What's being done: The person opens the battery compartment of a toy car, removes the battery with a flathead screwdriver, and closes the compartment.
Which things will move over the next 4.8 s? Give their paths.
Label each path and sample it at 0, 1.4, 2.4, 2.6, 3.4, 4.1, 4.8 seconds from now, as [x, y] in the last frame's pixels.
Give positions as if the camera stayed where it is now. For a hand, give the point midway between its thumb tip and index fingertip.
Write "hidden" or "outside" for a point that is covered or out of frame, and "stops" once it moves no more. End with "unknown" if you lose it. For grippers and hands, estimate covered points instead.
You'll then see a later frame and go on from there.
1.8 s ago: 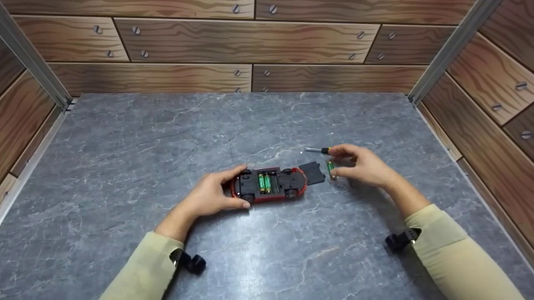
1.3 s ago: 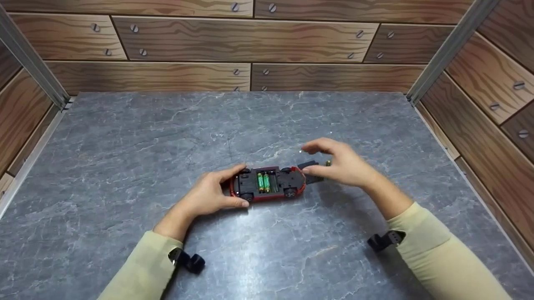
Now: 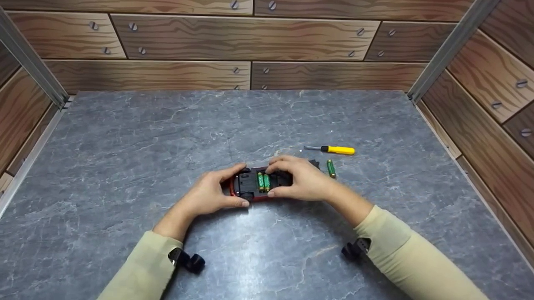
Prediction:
green AA battery: [266, 181] [268, 179] [337, 158] [341, 159] [341, 166] stops
right hand: [275, 186] [276, 183] [341, 163] [346, 164] [345, 170] stops

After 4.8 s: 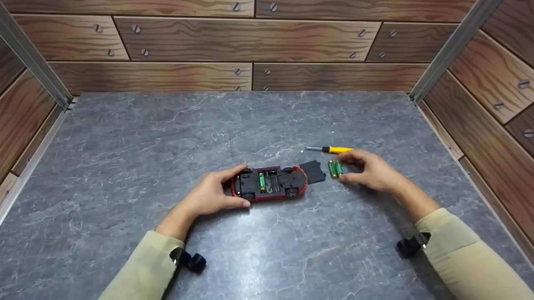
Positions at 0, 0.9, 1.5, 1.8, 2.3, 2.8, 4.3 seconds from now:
right hand: [344, 172] [300, 171] [275, 182] [272, 184] [271, 185] stops

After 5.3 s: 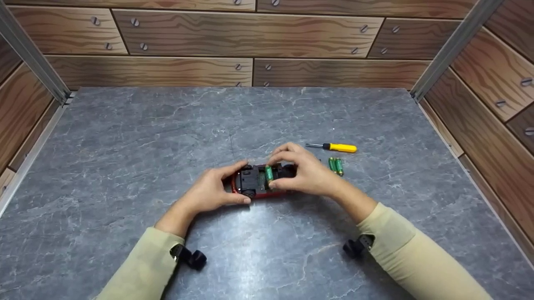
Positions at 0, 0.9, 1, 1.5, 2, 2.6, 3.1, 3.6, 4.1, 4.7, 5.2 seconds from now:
green AA battery: [270, 174] [339, 156] [342, 156] [347, 162] [347, 165] stops
right hand: [277, 179] [344, 160] [347, 161] [353, 166] [352, 170] [352, 169] [341, 166] [326, 170] [323, 172] [323, 171] [324, 162]

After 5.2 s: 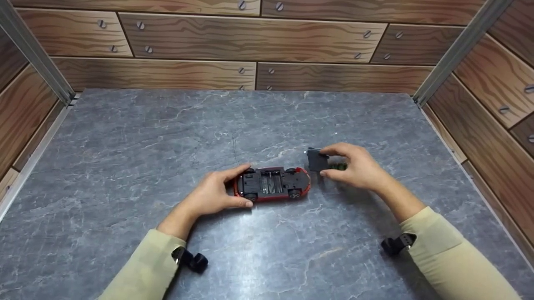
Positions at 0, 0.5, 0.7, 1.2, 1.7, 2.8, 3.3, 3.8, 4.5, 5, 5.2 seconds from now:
black battery cover: [318, 161] [301, 168] [294, 172] [280, 179] [274, 180] stops
right hand: [327, 167] [310, 173] [302, 178] [290, 184] [285, 186] [283, 187] [289, 182] [288, 184] [288, 184] [309, 179] [313, 183]

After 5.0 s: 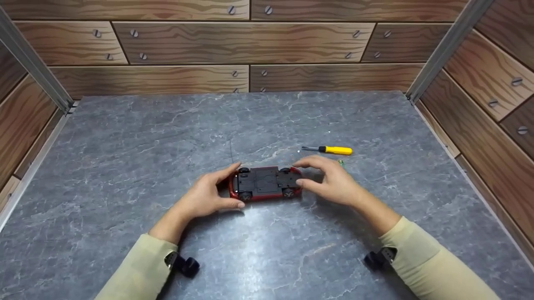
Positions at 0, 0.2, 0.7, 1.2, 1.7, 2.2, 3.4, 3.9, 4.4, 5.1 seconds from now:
red toy car: [266, 184] [266, 184] [266, 185] [266, 184] [267, 184] [267, 179] [272, 144] [270, 153] [267, 163] [267, 170]
left hand: [251, 186] [247, 190] [245, 196] [246, 195] [244, 192] [243, 185] [242, 143] [245, 149] [246, 161] [248, 168]
right hand: [302, 178] [306, 181] [307, 187] [307, 187] [304, 188] [307, 182] [320, 147] [314, 152] [309, 160] [306, 167]

